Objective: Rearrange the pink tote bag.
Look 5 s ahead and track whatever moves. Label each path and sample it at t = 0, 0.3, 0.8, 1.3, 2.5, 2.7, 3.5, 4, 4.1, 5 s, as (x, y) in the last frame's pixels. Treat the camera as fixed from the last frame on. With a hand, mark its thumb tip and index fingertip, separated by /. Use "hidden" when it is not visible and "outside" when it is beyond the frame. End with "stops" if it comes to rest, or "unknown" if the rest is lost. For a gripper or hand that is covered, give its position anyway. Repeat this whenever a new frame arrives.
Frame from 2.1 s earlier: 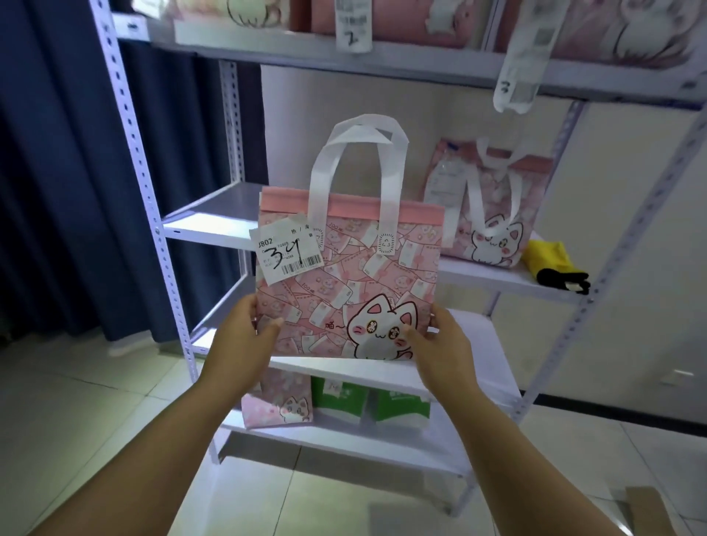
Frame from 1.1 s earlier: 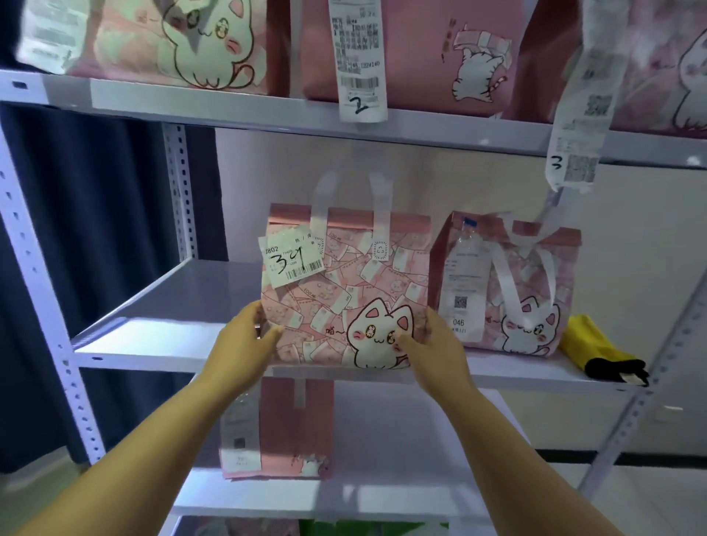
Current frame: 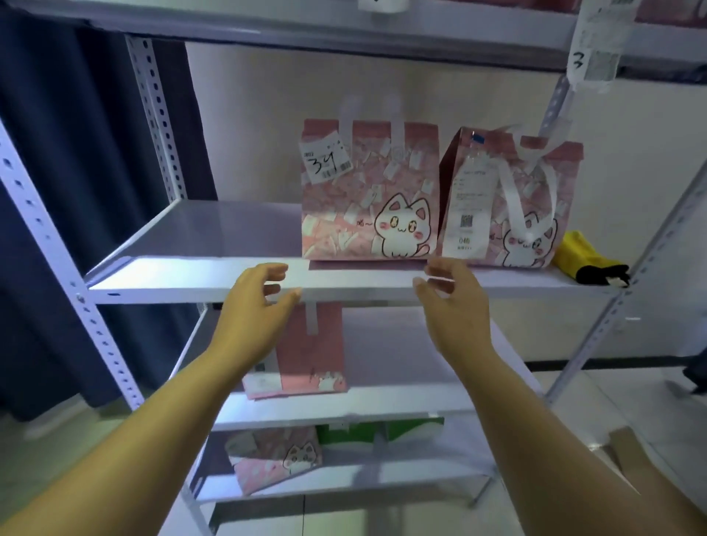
green pizza bag with 14 receipt: (347, 435) (347, 435) (347, 435) (347, 435) (350, 408) (348, 407) (360, 433) (362, 476) (360, 490) outside
pink cat tote bag with JB022 label: (276, 456) (276, 456) (276, 456) (276, 456) (270, 439) (262, 435) (265, 449) stops
left hand: (298, 284)/(288, 263) (303, 367)/(296, 345) (323, 463)/(320, 452) (350, 498)/(346, 487) (314, 465)/(324, 444) (302, 471)/(309, 454) (327, 462)/(318, 450) (325, 512)/(327, 512) (322, 532)/(324, 535) outside
right hand: (418, 278)/(426, 259) (386, 361)/(388, 352) (397, 457)/(397, 450) (412, 478)/(411, 473) (366, 441)/(376, 426) (365, 438)/(374, 427) (388, 458)/(384, 462) (401, 500)/(396, 503) (403, 509)/(397, 513) outside

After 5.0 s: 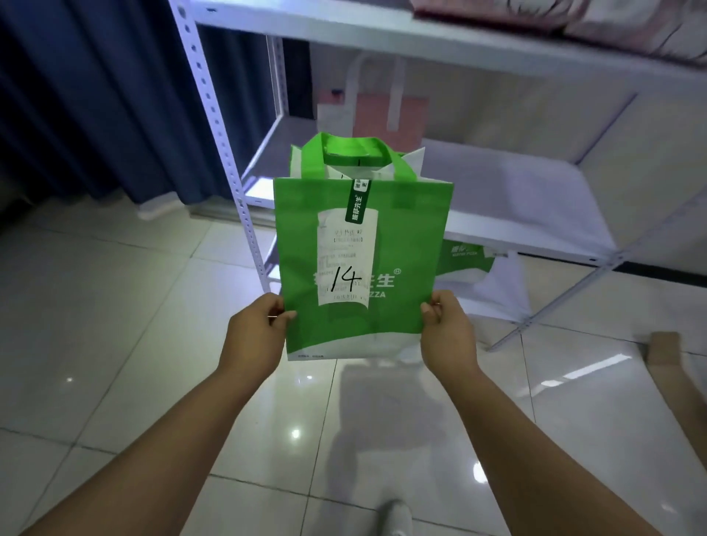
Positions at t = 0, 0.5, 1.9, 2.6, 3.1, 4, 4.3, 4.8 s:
green pizza bag with 14 receipt: (358, 265) (346, 86) outside outside stops
left hand: (287, 311)/(293, 316) (209, 130)/(215, 144) outside outside outside (300, 176)/(298, 178) (313, 191)/(310, 193) (334, 201)/(332, 197)
right hand: (428, 304)/(423, 310) (455, 135)/(440, 145) outside outside outside (413, 168)/(412, 167) (420, 192)/(418, 194) (413, 196)/(413, 197)

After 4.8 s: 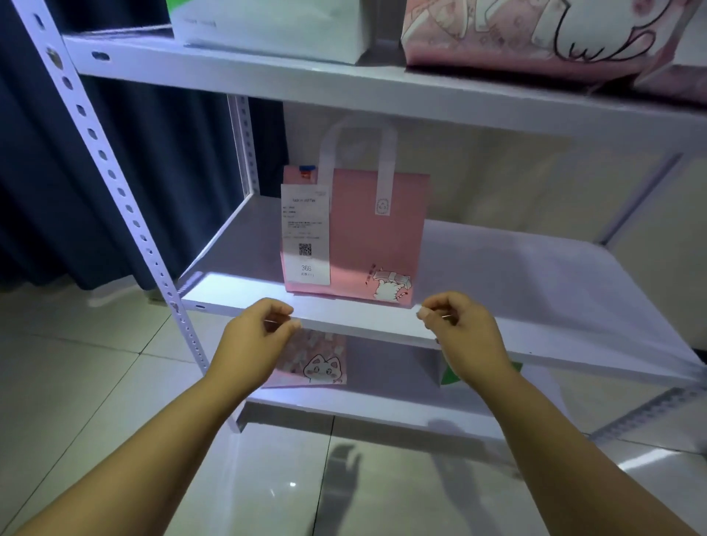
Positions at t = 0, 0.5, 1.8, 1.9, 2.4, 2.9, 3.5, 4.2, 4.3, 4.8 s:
left hand: (297, 318)/(294, 312) (297, 288)/(270, 263) (267, 364)/(257, 344) (269, 379)/(261, 362) (274, 387)/(262, 370) (272, 383)/(267, 370) (303, 396)/(293, 375) (437, 424)/(431, 408) (448, 418)/(441, 402) (452, 381)/(441, 358)
right hand: (420, 307)/(420, 310) (398, 300)/(424, 275) (359, 360)/(360, 356) (354, 375)/(354, 374) (339, 381)/(351, 363) (331, 384)/(340, 372) (358, 395)/(359, 384) (504, 420)/(505, 413) (514, 416)/(516, 408) (504, 388)/(521, 378)

